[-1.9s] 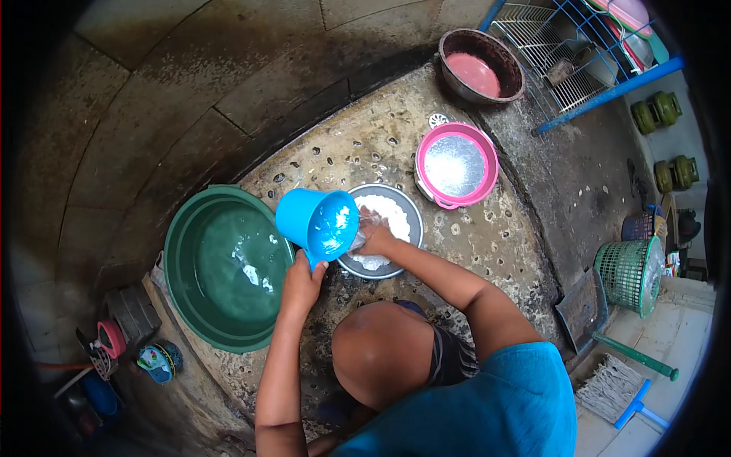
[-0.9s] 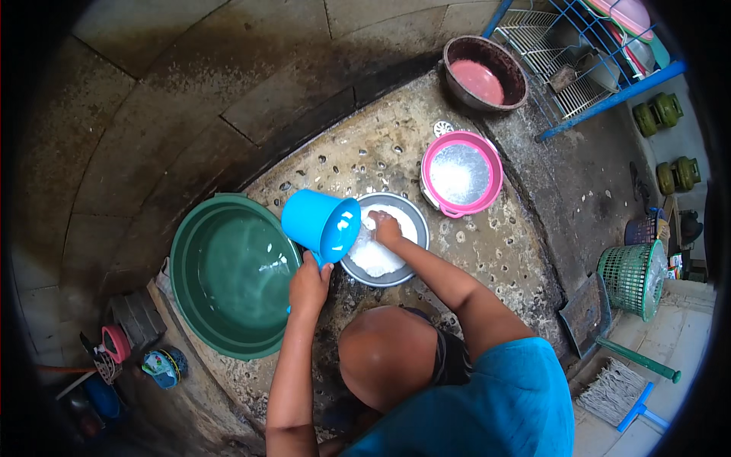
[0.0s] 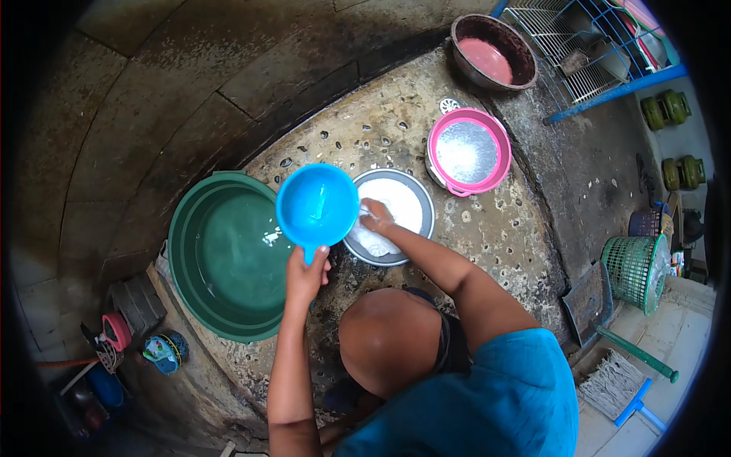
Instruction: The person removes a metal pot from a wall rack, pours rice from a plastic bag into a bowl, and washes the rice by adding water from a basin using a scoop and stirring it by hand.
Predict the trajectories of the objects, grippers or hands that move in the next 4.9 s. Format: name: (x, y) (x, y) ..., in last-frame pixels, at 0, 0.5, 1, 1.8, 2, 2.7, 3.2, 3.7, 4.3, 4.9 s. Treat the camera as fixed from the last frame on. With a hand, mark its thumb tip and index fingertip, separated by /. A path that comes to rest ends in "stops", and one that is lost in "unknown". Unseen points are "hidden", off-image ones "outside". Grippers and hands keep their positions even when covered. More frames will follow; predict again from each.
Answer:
blue plastic water scoop: (316, 208) (228, 278) (213, 258) stops
left hand: (312, 255)/(309, 253) (245, 310)/(236, 312) (270, 302)/(261, 296) (280, 306)/(275, 304) (298, 315)/(285, 308) (299, 328)/(288, 317) (299, 319)/(289, 309) stops
right hand: (353, 223)/(348, 212) (370, 224)/(372, 202) (367, 219)/(364, 211) (384, 193)/(392, 201) (383, 197)/(388, 204) (370, 203)/(373, 209) (395, 185)/(392, 198) (383, 201)/(386, 199) (365, 226)/(359, 202) (375, 192)/(377, 208)

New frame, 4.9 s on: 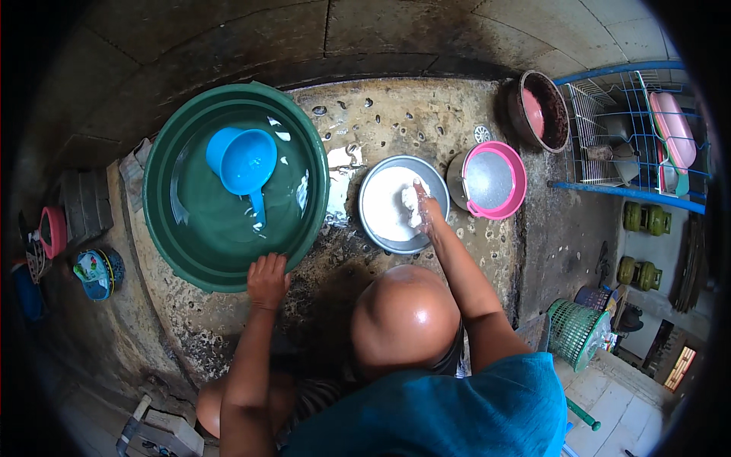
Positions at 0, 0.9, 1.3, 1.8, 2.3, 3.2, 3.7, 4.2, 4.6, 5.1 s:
right hand: (418, 180)/(408, 195) (395, 203)/(404, 187) (403, 188)/(407, 182) (435, 176)/(426, 193) (427, 187)/(423, 197) (420, 190)/(413, 188) (443, 184)/(433, 191) (429, 188)/(426, 192) (400, 212)/(411, 188) (389, 200)/(394, 184)

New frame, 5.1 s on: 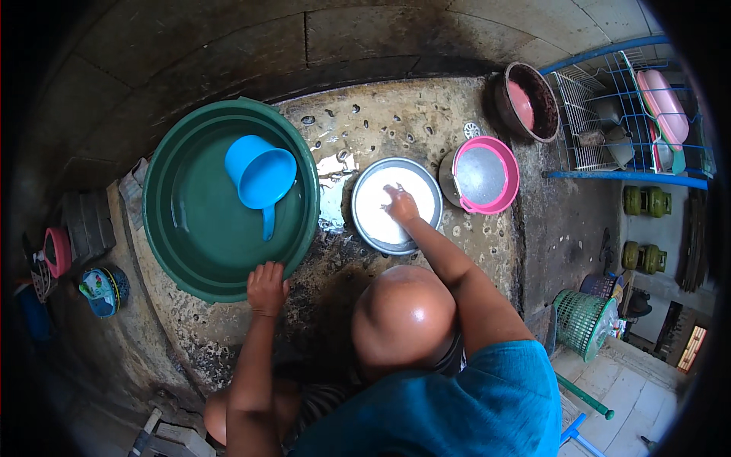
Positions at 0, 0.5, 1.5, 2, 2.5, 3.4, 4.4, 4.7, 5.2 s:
right hand: (380, 204)/(383, 188) (414, 180)/(410, 196) (384, 199)/(389, 186) (412, 177)/(406, 190) (421, 189)/(419, 191) (414, 184)/(410, 195) (378, 220)/(381, 190) (395, 185)/(397, 187) (421, 172)/(420, 188)

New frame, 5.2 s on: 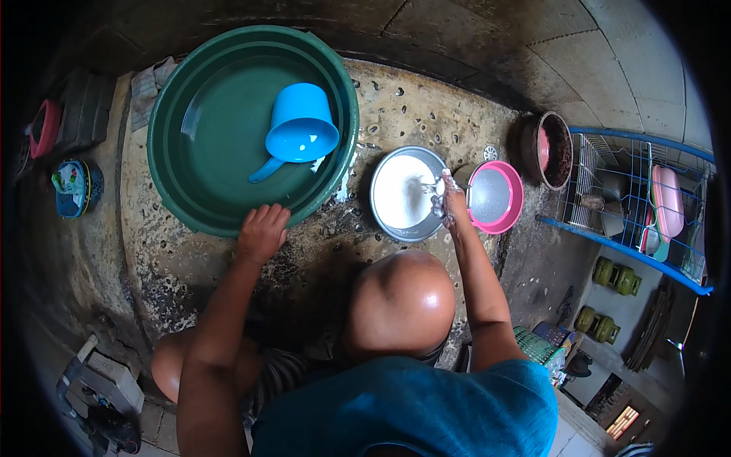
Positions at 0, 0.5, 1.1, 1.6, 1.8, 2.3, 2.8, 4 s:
right hand: (444, 172)/(437, 187) (441, 176)/(435, 192) (382, 194)/(389, 174) (427, 170)/(415, 178) (439, 169)/(427, 181) (438, 171)/(430, 187) (377, 200)/(376, 177) (435, 176)/(422, 185)

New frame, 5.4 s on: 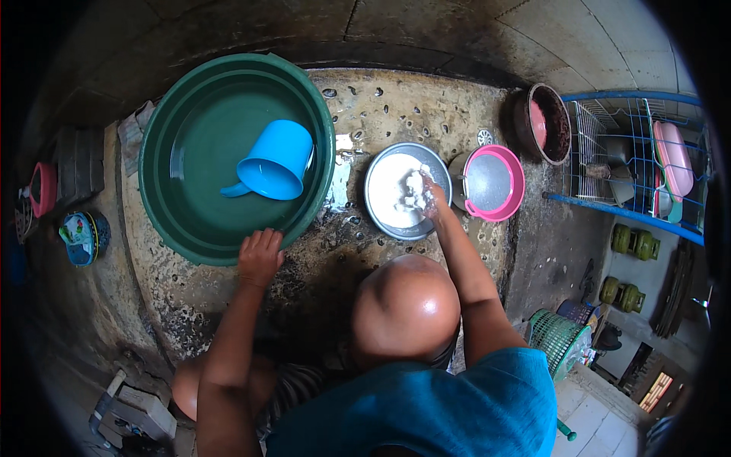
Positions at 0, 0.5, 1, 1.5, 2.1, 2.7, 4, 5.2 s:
left hand: (278, 252)/(278, 238) (280, 251)/(279, 235) (278, 252)/(278, 236) (277, 253)/(277, 238) (279, 252)/(278, 236) (279, 251)/(279, 236) (276, 254)/(276, 238) (534, 381)/(563, 357)
right hand: (421, 171)/(412, 177) (440, 175)/(431, 180) (385, 204)/(392, 172) (418, 170)/(409, 173) (438, 163)/(435, 177) (388, 200)/(390, 176) (438, 166)/(433, 181) (397, 186)/(400, 167)

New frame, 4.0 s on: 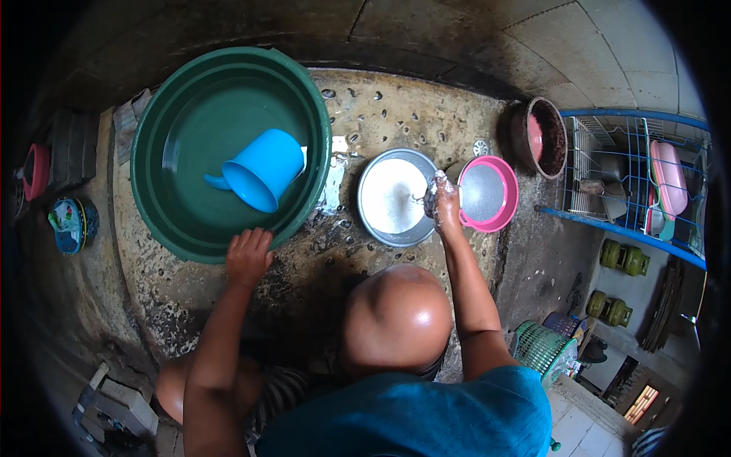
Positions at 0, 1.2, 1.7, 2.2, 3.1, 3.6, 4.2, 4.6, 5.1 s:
left hand: (267, 252)/(267, 236) (530, 397)/(559, 375) outside (257, 240)/(242, 217) (205, 222)/(203, 218) (206, 221)/(205, 216) stops
right hand: (437, 175)/(430, 190) (392, 192)/(397, 173) (406, 193)/(406, 174) (377, 192)/(392, 171) (422, 175)/(414, 182) (418, 188)/(419, 187) (386, 189)/(397, 176) (416, 173)/(407, 181) (432, 183)/(427, 193)

